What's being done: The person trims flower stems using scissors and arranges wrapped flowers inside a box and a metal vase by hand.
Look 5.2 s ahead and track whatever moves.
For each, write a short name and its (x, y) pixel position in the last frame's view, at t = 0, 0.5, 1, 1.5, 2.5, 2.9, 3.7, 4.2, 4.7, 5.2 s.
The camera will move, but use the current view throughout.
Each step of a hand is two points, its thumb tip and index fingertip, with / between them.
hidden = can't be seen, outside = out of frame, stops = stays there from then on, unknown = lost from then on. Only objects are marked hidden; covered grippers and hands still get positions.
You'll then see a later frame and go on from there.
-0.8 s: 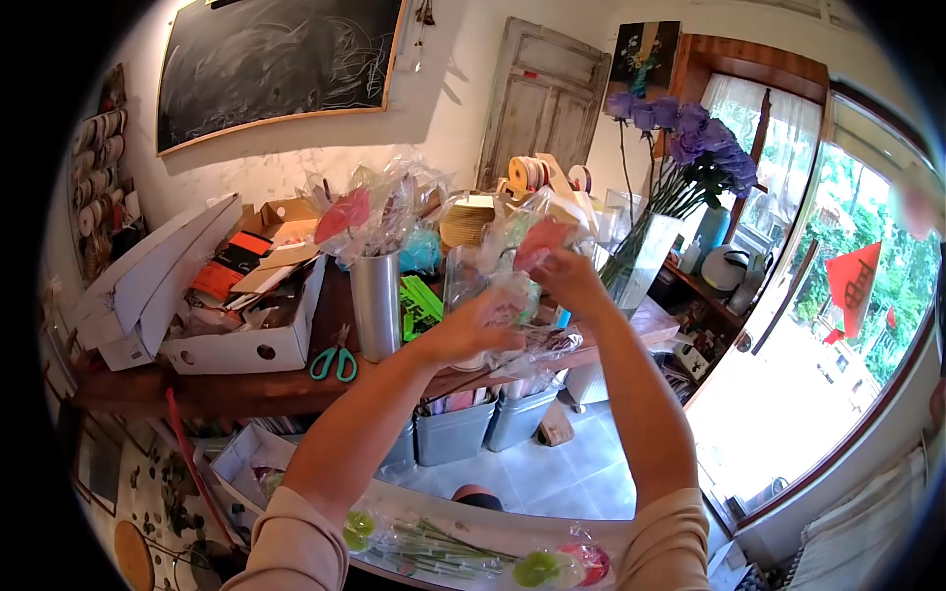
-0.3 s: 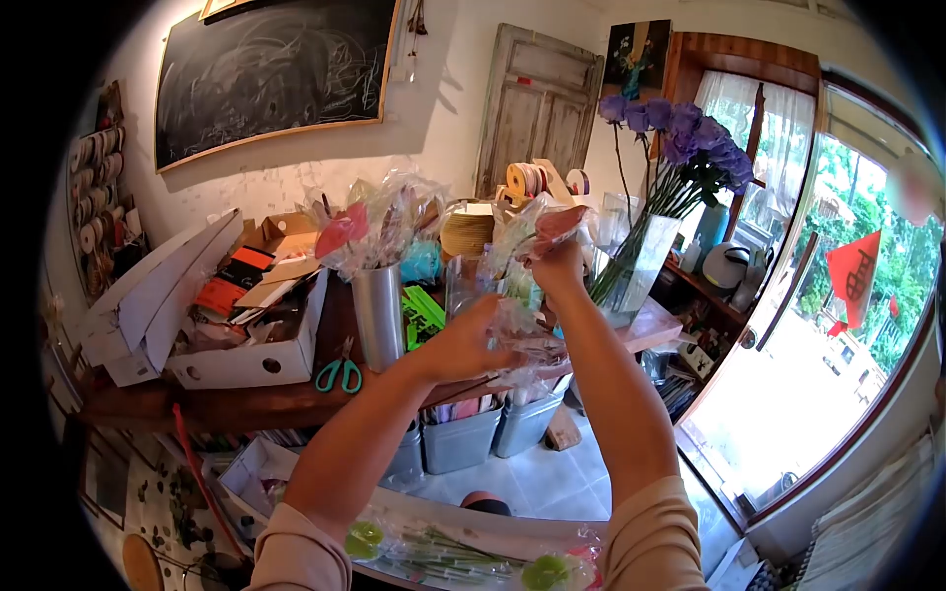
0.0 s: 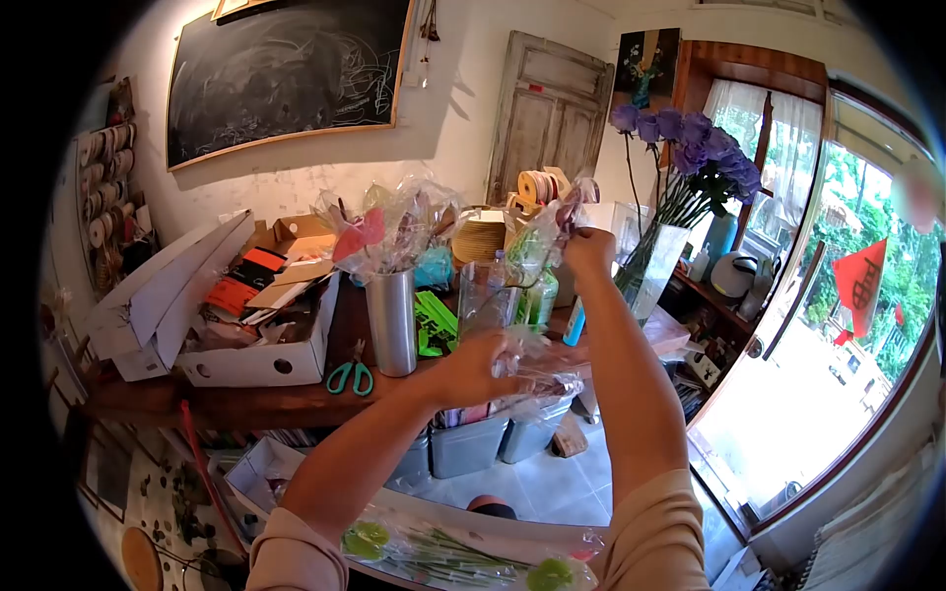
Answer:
dark red anthurium in clear plastic wrap: (569, 211) (551, 225) (508, 259) (499, 210) (562, 188) (588, 206) (605, 235) stops
dark red anthurium in clear plastic wrap: (544, 377) (536, 361) (532, 364) (529, 361) (533, 393) (540, 448) (457, 522) outside (401, 505) (393, 486)
left hand: (526, 386)/(523, 347) (519, 381)/(508, 332) (519, 389)/(506, 332) (521, 386)/(518, 340) (531, 432)/(529, 394) (479, 500)/(490, 415) (402, 572)/(419, 481) (400, 564)/(407, 531) (338, 539)/(374, 522) (340, 507)/(370, 505)
right hand: (564, 237)/(562, 239) (545, 239)/(534, 235) (506, 283)/(506, 269) (506, 263)/(511, 274) (519, 254)/(521, 263) (538, 259)/(534, 268) (445, 445)/(436, 433) (516, 442)/(517, 440) (492, 524)/(493, 518) (485, 516)/(484, 505)

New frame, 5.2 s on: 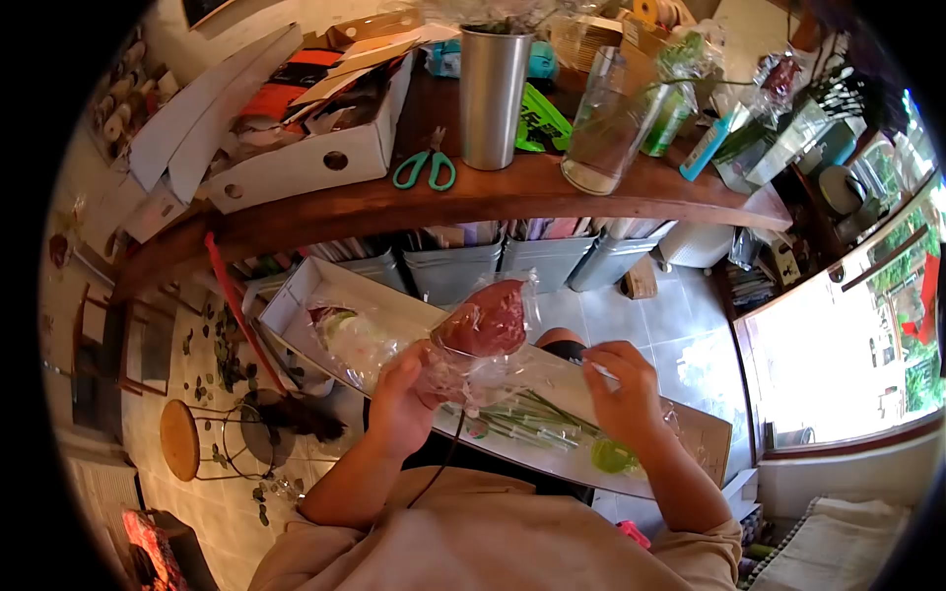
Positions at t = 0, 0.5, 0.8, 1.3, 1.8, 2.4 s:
dark red anthurium in clear plastic wrap: (485, 321) (531, 389) (551, 375) (558, 388) (570, 412) (569, 394)
left hand: (405, 356)/(445, 347) (463, 376)/(465, 385) (484, 400)/(482, 403) (482, 464)/(500, 395) (514, 425)/(502, 433) (514, 435)/(518, 430)
right hand: (588, 370)/(589, 355) (540, 443)/(517, 367) (542, 410)/(531, 374) (566, 417)/(562, 386) (559, 432)/(563, 400) (613, 437)/(571, 401)

